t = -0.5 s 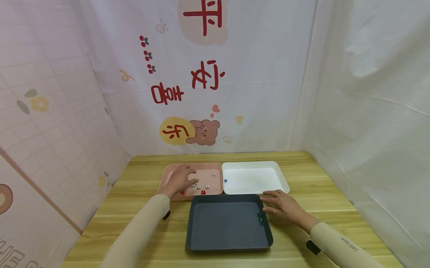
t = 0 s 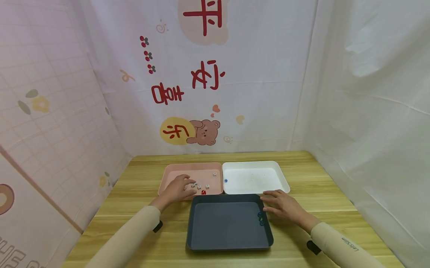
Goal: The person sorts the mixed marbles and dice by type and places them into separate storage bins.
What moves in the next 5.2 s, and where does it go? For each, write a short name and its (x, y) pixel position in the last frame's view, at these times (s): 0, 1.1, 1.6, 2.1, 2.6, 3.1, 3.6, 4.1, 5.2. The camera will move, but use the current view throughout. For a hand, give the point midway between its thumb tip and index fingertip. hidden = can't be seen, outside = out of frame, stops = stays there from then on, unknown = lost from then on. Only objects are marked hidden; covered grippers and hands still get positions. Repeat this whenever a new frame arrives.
blue marble: (259, 215) (259, 215) (259, 215) (259, 215) (259, 215) (259, 215) hidden hidden (259, 188)
left hand: (195, 188) (192, 205) stops
right hand: (264, 205) (264, 205) (264, 205) (263, 205) (263, 205) (261, 211) (260, 216) (259, 216) (260, 191)

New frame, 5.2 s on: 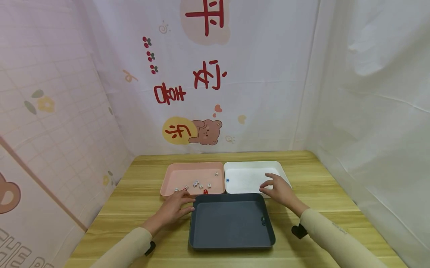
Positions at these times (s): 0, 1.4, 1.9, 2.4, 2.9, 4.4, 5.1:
blue marble: (261, 188) (274, 191) hidden hidden hidden hidden hidden
green marble: (263, 219) (263, 219) (263, 219) (263, 219) (263, 219) hidden (257, 203)
right hand: (261, 191) (268, 182) (263, 188) (259, 201) (260, 213) (261, 219) (258, 205)

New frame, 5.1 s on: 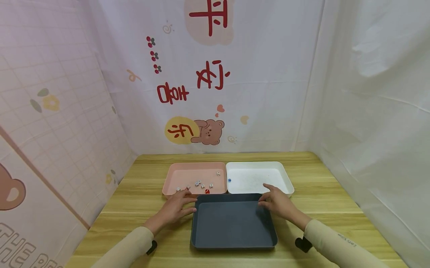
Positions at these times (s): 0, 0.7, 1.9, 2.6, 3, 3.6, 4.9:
green marble: (259, 203) (264, 187) hidden hidden hidden hidden hidden
right hand: (260, 205) (266, 188) (263, 183) (260, 196) (260, 206) (263, 217) (264, 223)

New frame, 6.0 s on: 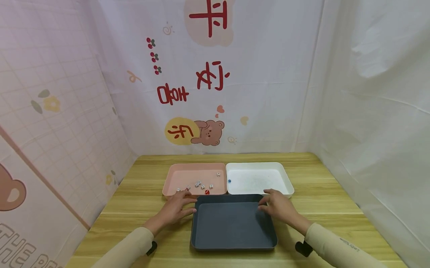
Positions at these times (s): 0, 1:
dark blue marble: (259, 206) (260, 187)
right hand: (260, 208) (266, 175)

